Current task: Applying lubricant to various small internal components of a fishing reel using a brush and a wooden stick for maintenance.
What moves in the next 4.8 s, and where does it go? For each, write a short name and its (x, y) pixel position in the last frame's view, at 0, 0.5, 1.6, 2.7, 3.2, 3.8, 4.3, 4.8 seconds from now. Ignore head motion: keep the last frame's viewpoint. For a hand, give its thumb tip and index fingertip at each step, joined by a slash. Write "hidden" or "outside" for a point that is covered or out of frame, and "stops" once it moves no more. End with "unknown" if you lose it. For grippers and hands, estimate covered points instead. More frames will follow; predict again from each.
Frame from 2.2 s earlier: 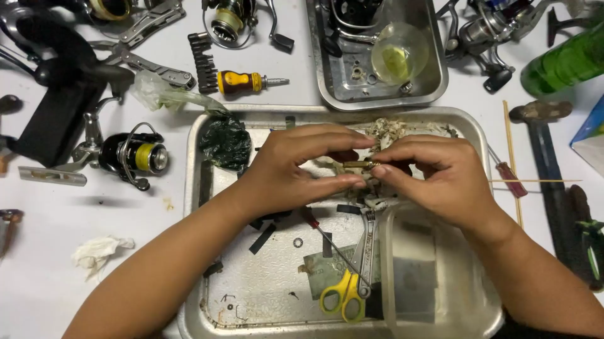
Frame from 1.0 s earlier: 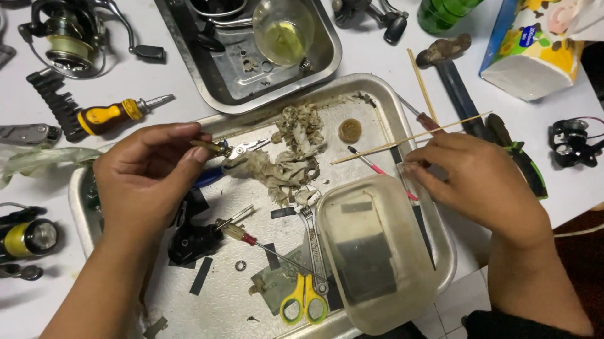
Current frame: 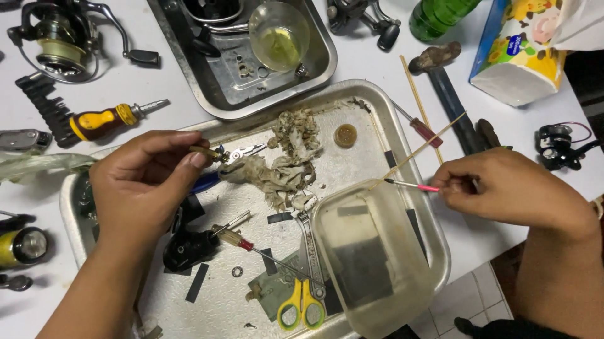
small brass pinion gear shaft: (209, 153) (205, 151) (202, 147) (201, 146) (242, 151) (286, 127) (284, 130) (293, 140)
pink-handled paintbrush: (429, 188) (506, 169) (488, 44) outside (434, 95) (393, 108) (384, 111) (397, 111)
thin wooden skewer: (417, 151) (418, 155) (428, 13) (268, 90) stops
left hand: (204, 157)/(195, 141) (197, 156)/(189, 142) (194, 148)/(186, 134) (192, 149)/(184, 137) (232, 154)/(231, 141) (284, 132)/(285, 119) (282, 136)/(283, 122) (289, 145)/(288, 132)
right hand: (453, 196)/(437, 198) (512, 173)/(501, 166) (422, 54)/(441, 32) (341, 17)/outside (422, 147)/(417, 96) (380, 117)/(380, 111) (377, 119)/(376, 114) (394, 112)/(391, 103)

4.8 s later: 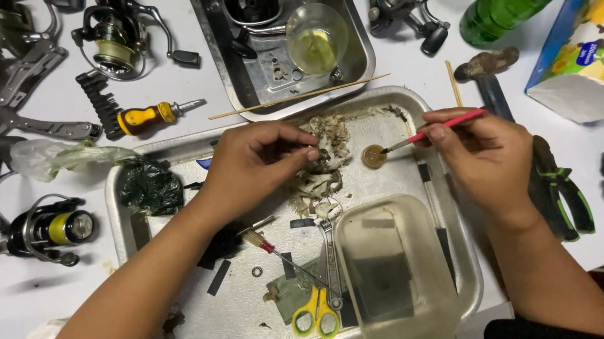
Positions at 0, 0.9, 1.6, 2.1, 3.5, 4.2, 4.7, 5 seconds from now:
small brass pinion gear shaft: (320, 152) hidden hidden (334, 173) (304, 133) (297, 129) (301, 131) (304, 133)
pink-handled paintbrush: (434, 130) (441, 151) (416, 178) (411, 188) (402, 151) (437, 123) (439, 125) (463, 128)
small round cap of grease: (374, 156) (374, 156) (374, 156) (374, 156) (374, 156) (387, 137) (379, 134) (379, 134)
left hand: (315, 157)/(316, 142) (329, 181)/(336, 163) (327, 187)/(339, 169) (332, 186)/(335, 170) (296, 141)/(297, 131) (289, 133)/(289, 128) (290, 137)/(290, 126) (294, 142)/(295, 129)
right hand: (432, 127)/(429, 117) (441, 149)/(439, 135) (408, 178)/(410, 165) (405, 183)/(402, 171) (394, 157)/(389, 142) (431, 115)/(428, 110) (439, 121)/(432, 109) (462, 125)/(460, 108)

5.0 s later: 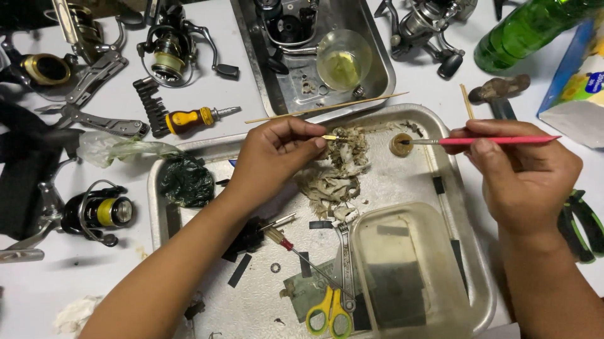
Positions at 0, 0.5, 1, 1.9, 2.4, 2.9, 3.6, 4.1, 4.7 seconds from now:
small brass pinion gear shaft: (331, 137) (343, 146) (342, 148) (338, 144) (338, 147) (337, 144) (336, 140) (336, 142) (332, 143)
pink-handled paintbrush: (477, 140) (438, 142) (433, 153) (407, 178) (409, 177) (420, 165) (416, 158) (444, 128) (441, 128)
left hand: (322, 145)/(323, 134) (328, 150)/(330, 140) (329, 151)/(333, 145) (328, 147)/(330, 147) (328, 146)/(329, 149) (325, 147)/(329, 135) (327, 151)/(330, 138) (324, 149)/(325, 140) (319, 144)/(323, 140)
right hand: (476, 137)/(474, 122) (431, 143)/(427, 126) (430, 150)/(427, 137) (403, 181)/(393, 167) (401, 181)/(392, 166) (417, 167)/(412, 157) (411, 157)/(404, 149) (433, 129)/(428, 114) (431, 127)/(431, 115)

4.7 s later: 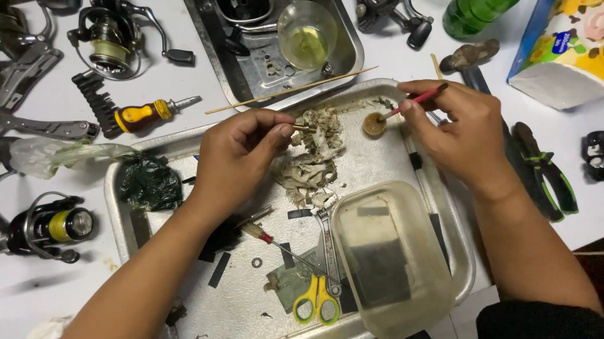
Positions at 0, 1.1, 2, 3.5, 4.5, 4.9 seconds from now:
small brass pinion gear shaft: (301, 128) (305, 131) (319, 143) stops
pink-handled paintbrush: (413, 102) (427, 91) (402, 145) (402, 169) (408, 166) (399, 164)
left hand: (287, 130)/(291, 125) (295, 134)/(298, 125) (306, 147)/(308, 140) stops
right hand: (403, 101)/(402, 89) (430, 75)/(423, 76) (392, 148)/(397, 141) (390, 169)/(390, 169) (397, 166)/(397, 163) (390, 167)/(388, 162)

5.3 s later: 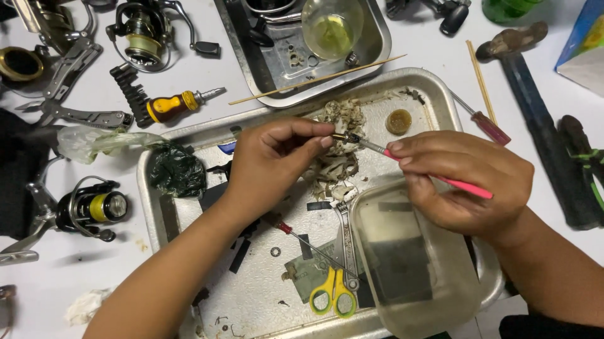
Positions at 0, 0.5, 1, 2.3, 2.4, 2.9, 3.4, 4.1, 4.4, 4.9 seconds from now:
small brass pinion gear shaft: (341, 137) (337, 132) (329, 126) (321, 122) (321, 122) (321, 121) (324, 120) (337, 134) stops
pink-handled paintbrush: (418, 165) (442, 142) (445, 100) (434, 103) (436, 103) (445, 103) (464, 98) (421, 147) (422, 147) (416, 150)
left hand: (327, 141)/(330, 131) (324, 136)/(326, 128) (313, 128)/(316, 120) (307, 123)/(310, 117) (308, 123)/(309, 117) (310, 124)/(314, 109) (314, 127)/(316, 115) (324, 137)/(327, 128) stops
right hand: (409, 166)/(405, 163) (424, 142)/(430, 138) (432, 100)/(432, 92) (418, 106)/(419, 97) (422, 102)/(420, 95) (437, 102)/(430, 91) (447, 89)/(451, 83) (408, 146)/(411, 141) (411, 142)/(413, 139) (404, 146)/(409, 143)

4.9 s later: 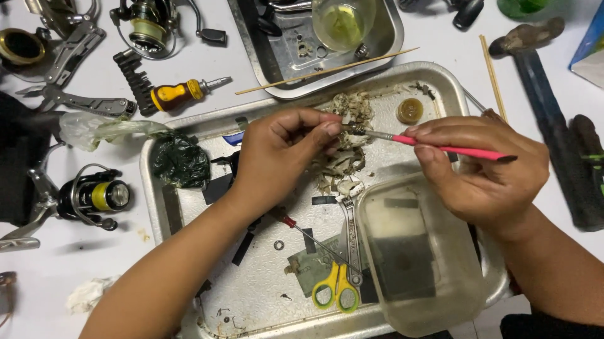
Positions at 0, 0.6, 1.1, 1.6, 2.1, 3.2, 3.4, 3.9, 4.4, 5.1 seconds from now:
small brass pinion gear shaft: (348, 128) (348, 127) (346, 125) (347, 126) (346, 128) (339, 139) (337, 140) (327, 126) (335, 119) (343, 134)
pink-handled paintbrush: (430, 145) (440, 135) (432, 142) (428, 159) (423, 161) (416, 168) (407, 171) (434, 156) (469, 123) (452, 94)
left hand: (334, 126)/(337, 124) (334, 128)/(336, 126) (333, 126)/(336, 123) (334, 128)/(335, 124) (333, 126)/(335, 125) (332, 119)/(322, 138) (330, 119)/(323, 137) (324, 115)/(326, 123) (328, 123)/(331, 103) (336, 131)/(335, 123)
right hand: (418, 140)/(423, 137) (427, 130)/(430, 127) (418, 134)/(427, 132) (415, 153)/(419, 150) (406, 156)/(416, 150) (400, 167)/(405, 163) (390, 172)/(398, 167) (418, 154)/(427, 154) (457, 119)/(466, 117) (438, 95)/(436, 82)

